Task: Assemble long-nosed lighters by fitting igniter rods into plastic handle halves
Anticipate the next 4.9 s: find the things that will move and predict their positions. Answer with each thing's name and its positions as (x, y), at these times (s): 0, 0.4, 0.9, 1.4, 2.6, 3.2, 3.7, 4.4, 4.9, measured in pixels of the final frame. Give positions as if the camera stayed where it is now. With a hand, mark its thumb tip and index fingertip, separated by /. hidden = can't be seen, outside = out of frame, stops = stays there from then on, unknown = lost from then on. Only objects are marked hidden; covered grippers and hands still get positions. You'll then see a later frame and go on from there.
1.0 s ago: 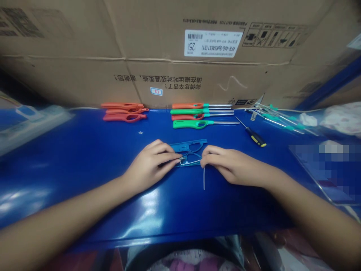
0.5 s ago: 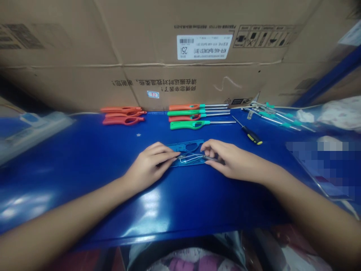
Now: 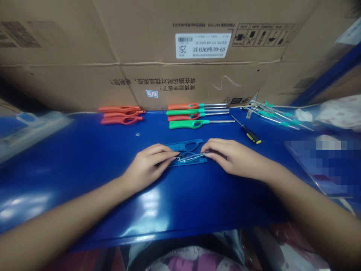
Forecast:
left hand: (174, 159)/(181, 155) (175, 160)/(181, 155) (176, 159)/(183, 156) (176, 160)/(182, 157) (177, 162)/(182, 159) (176, 170)/(184, 160) (175, 171)/(183, 161) (176, 173)/(184, 166) (176, 174)/(187, 162)
right hand: (207, 155)/(202, 156) (206, 156)/(205, 156) (207, 158)/(201, 161) (211, 158)/(203, 162) (211, 160)/(204, 164) (211, 162)/(209, 167) (206, 164)/(209, 165) (205, 163)/(211, 165) (197, 169)/(196, 169)

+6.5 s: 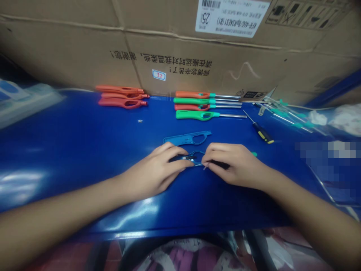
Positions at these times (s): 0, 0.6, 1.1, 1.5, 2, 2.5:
metal igniter rod with green tip: (253, 154) (254, 154) (252, 155) (252, 157) (254, 156) (237, 161)
left hand: (182, 169)/(195, 165) (183, 170)/(194, 163) (184, 168)/(190, 160) stops
right hand: (208, 164)/(203, 166) (208, 164)/(204, 167) (205, 163)/(197, 157) (204, 161)/(197, 159) (204, 162)/(198, 158) (257, 109)/(251, 113)

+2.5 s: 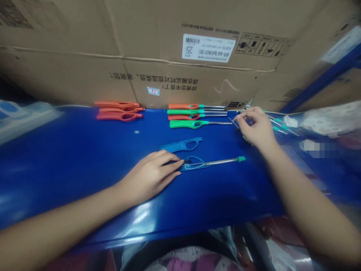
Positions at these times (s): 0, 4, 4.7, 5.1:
right hand: (238, 117)/(234, 120) (246, 109)/(248, 108) (203, 143)/(203, 133) (200, 139)/(199, 147)

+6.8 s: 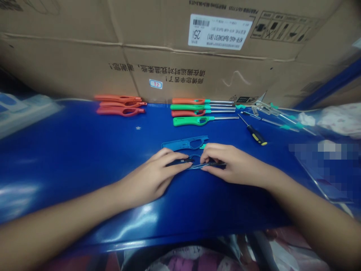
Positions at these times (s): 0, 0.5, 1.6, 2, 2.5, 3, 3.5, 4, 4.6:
blue plastic handle half with wiring: (193, 163) (192, 162) (190, 164) (189, 166) (186, 169) (185, 170) (187, 171) (187, 171) (191, 165)
small green plastic trigger: (203, 146) (203, 146) (202, 157) (197, 162) (193, 166) (192, 166) (193, 167) (193, 167) (191, 164)
right hand: (205, 168)/(202, 166) (204, 175)/(202, 173) (209, 160)/(211, 160) (206, 164)/(204, 167) (203, 170)/(204, 173) (202, 171)/(203, 173) (203, 171)/(202, 173) (202, 171)/(202, 173) (200, 155)/(204, 161)

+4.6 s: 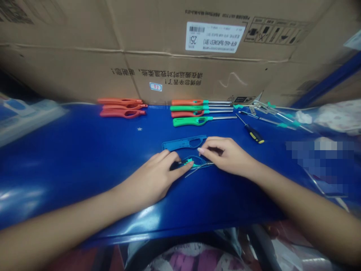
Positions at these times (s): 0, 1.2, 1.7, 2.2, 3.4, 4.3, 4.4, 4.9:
small lighter fuel tank with metal valve: hidden hidden hidden hidden (174, 156) (181, 163) stops
left hand: (171, 173)/(194, 164) (174, 172)/(194, 164) (177, 171)/(188, 155) (179, 172)/(189, 158) (179, 162)/(183, 154) (179, 169)/(185, 163) stops
right hand: (199, 153)/(203, 159) (198, 169)/(204, 166) (251, 113)/(252, 109) (252, 103)/(259, 106) (194, 170)/(194, 170) (191, 163)/(192, 166) stops

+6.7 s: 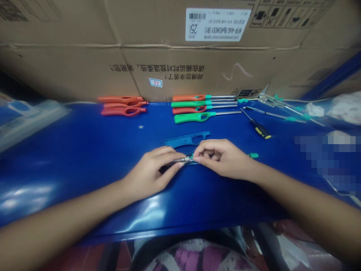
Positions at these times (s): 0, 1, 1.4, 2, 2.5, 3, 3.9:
blue plastic handle half with wiring: (191, 163) (189, 157) stops
metal igniter rod with green tip: (251, 155) (250, 155) (247, 154) (245, 154) (242, 152) stops

